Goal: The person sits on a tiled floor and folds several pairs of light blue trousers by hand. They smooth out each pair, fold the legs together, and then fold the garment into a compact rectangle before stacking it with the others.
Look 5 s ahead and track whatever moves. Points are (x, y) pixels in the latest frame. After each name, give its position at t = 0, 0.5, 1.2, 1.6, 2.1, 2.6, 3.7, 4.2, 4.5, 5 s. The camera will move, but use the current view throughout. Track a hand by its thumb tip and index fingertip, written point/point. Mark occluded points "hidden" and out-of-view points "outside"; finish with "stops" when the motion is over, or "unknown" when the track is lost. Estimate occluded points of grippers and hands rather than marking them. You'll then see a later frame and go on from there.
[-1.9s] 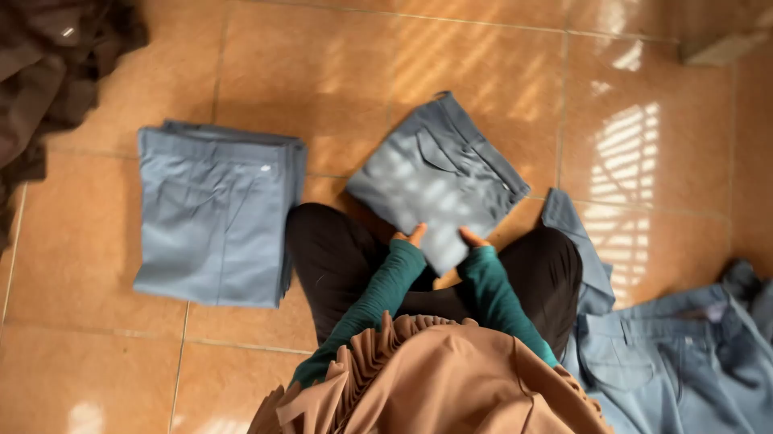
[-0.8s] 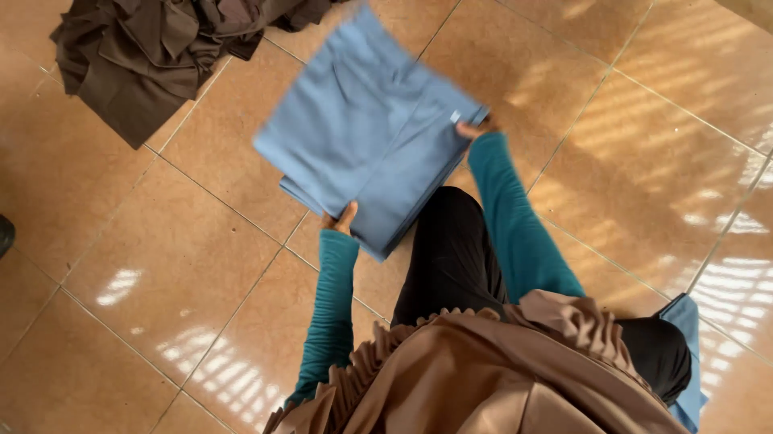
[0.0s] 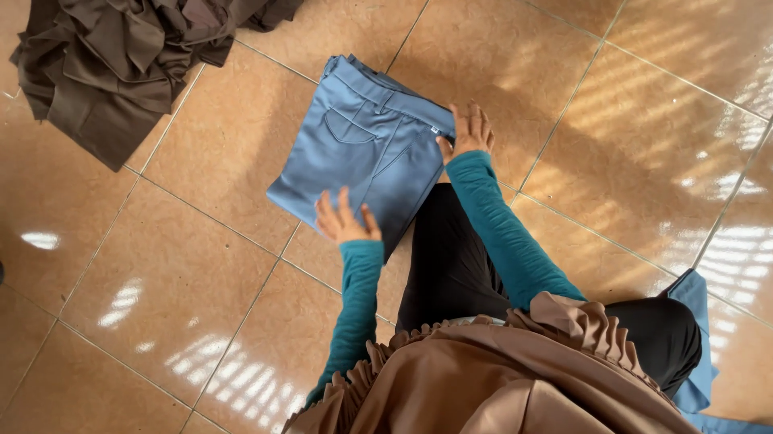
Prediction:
light blue trousers: (360, 157) (373, 145) stops
left hand: (365, 207)/(344, 188) (416, 167)/(406, 142) (481, 160)/(476, 134) (515, 172)/(513, 147) (669, 272)/(694, 253) (717, 402)/(738, 395) (764, 407)/outside outside outside (699, 250)/(686, 252)
right hand: (438, 139)/(453, 104) (421, 160)/(423, 126) (489, 160)/(505, 131) (523, 173)/(543, 148) (674, 279)/(714, 275) outside outside outside outside (667, 381)/(670, 385)

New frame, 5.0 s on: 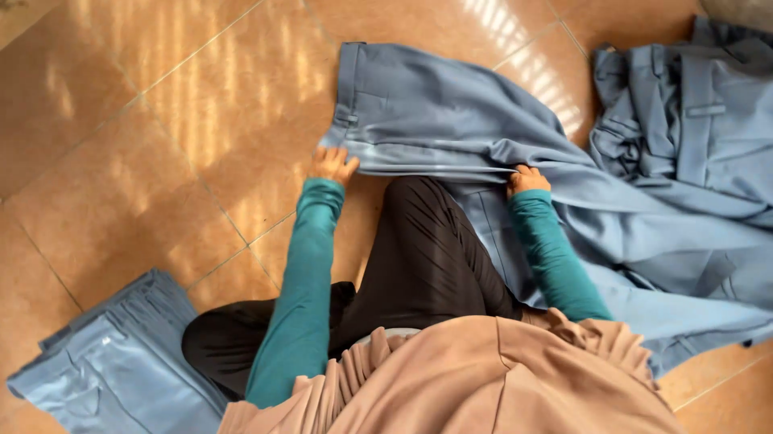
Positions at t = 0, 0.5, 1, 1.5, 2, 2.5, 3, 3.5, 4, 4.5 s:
light blue trousers: (543, 163) (436, 126) (288, 157) (272, 164) (153, 176) (222, 213) (227, 212) (234, 190) (223, 190) (191, 211)
left hand: (351, 151)/(350, 161) (255, 164)/(262, 174) (205, 245)/(191, 230) (234, 204)/(226, 180) (126, 204)/(112, 169) (135, 280)/(112, 274) (294, 239)/(277, 223) (284, 229)/(264, 215) (272, 226)/(270, 224) (203, 245)/(203, 239)
right hand: (512, 184)/(517, 182) (425, 147)/(433, 145) (289, 192)/(296, 190) (330, 176)/(333, 176) (348, 79)/(331, 79) (349, 250)/(331, 242) (354, 178)/(363, 152) (426, 118)/(430, 106) (279, 180)/(264, 142) (331, 97)/(334, 89)

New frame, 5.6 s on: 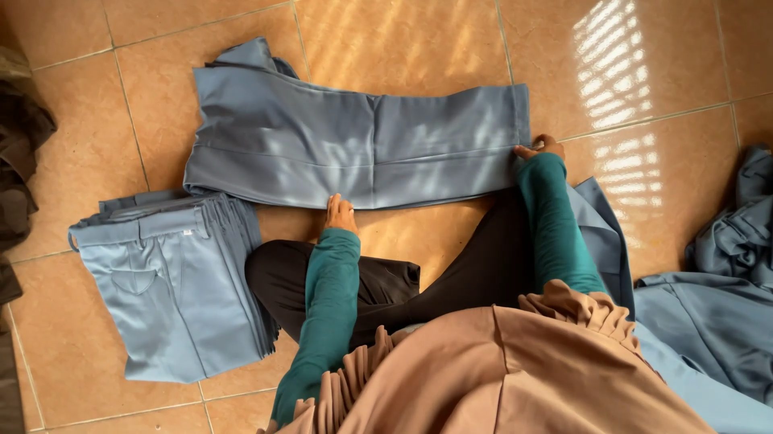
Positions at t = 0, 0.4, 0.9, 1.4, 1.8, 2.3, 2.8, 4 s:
light blue trousers: (356, 142) (350, 140) (396, 141) (371, 141) (371, 145) (371, 146) (456, 178) (328, 124)
left hand: (354, 208)/(350, 207) (371, 217)/(357, 183) (419, 207)/(420, 177) (450, 206)/(450, 217) (370, 185)/(376, 195) (356, 192)/(353, 211) (404, 190)/(419, 194) (339, 182)/(314, 187)
right hand: (516, 148)/(536, 139) (508, 123)/(523, 117) (570, 110)/(575, 93) (385, 141)/(392, 100) (469, 171)/(477, 154) (457, 176)/(469, 168) (556, 206)/(567, 195) (475, 160)/(486, 155)

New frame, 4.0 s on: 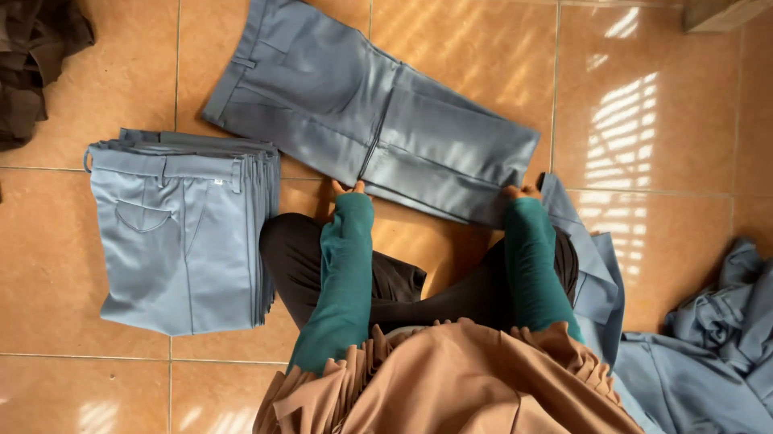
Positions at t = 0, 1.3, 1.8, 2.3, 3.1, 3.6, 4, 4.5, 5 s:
light blue trousers: (374, 123) (428, 137) (439, 120) (439, 120) (439, 120) (417, 125) (431, 171) (399, 182) (431, 171)
left hand: (366, 181)/(338, 180) (410, 149)/(409, 129) (466, 177)/(467, 151) (468, 170)/(470, 144) (464, 167)/(467, 139) (453, 228)/(443, 179) (447, 248)/(451, 214) (438, 261)/(443, 251) (378, 212)/(358, 185)
right hand: (503, 194)/(513, 193) (522, 164)/(547, 143) (562, 138)/(585, 126) (562, 133)/(575, 117) (538, 167)/(552, 149) (563, 186)/(572, 178) (546, 194)/(556, 178) (409, 238)/(419, 205) (431, 209)/(427, 185)

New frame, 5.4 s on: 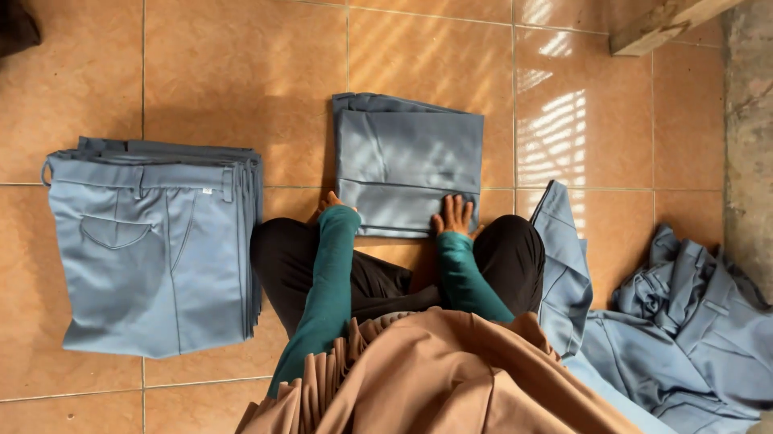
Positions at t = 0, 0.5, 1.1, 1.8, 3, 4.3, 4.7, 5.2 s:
light blue trousers: (407, 166) (395, 174) (393, 132) (409, 167) (409, 167) (416, 179) (386, 182) (201, 240)
left hand: (357, 212)/(330, 190) (372, 213)/(365, 216) (447, 138)/(424, 110) (408, 214)/(400, 191) (387, 199)/(380, 177) (374, 197)/(357, 195) (333, 167)/(307, 161) (117, 258)/(75, 261)
right hand: (433, 218)/(446, 196) (438, 232)/(431, 198) (421, 211)/(435, 204) (427, 209)/(439, 185) (397, 177)/(397, 149) (441, 214)/(452, 197) (405, 197)/(418, 172) (253, 275)/(269, 229)

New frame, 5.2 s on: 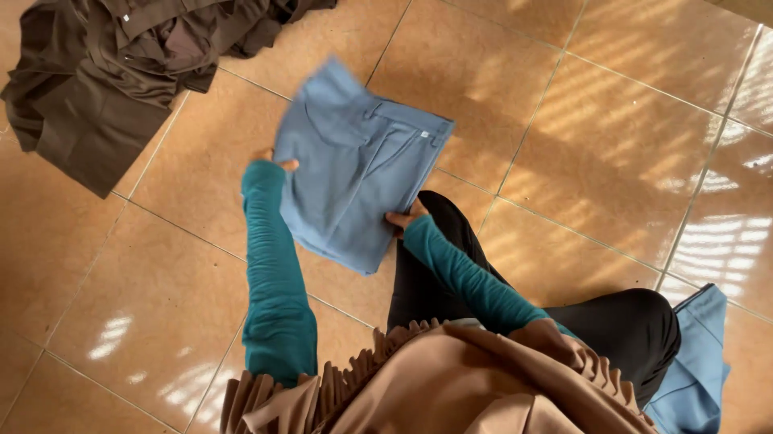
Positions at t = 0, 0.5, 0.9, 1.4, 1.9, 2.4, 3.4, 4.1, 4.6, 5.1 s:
light blue trousers: (356, 175) (340, 180) (334, 175) stops
light blue trousers: (694, 368) (694, 368) (694, 368) (694, 368) (694, 368) (694, 368) outside outside outside outside
left hand: (300, 159)/(272, 150) (288, 174)/(259, 155) (401, 140)/(395, 115) (414, 148)/(408, 123) (504, 171)/(509, 147) (566, 196)/(570, 176) (681, 410)/(688, 401) (710, 370)/(689, 367) (666, 380)/(676, 336) (656, 316)/(647, 313)
right hand: (385, 214)/(410, 189) (379, 223)/(403, 198) (416, 146)/(419, 122) (418, 152)/(421, 129) (508, 171)/(523, 154) (582, 207)/(600, 196) outside unknown

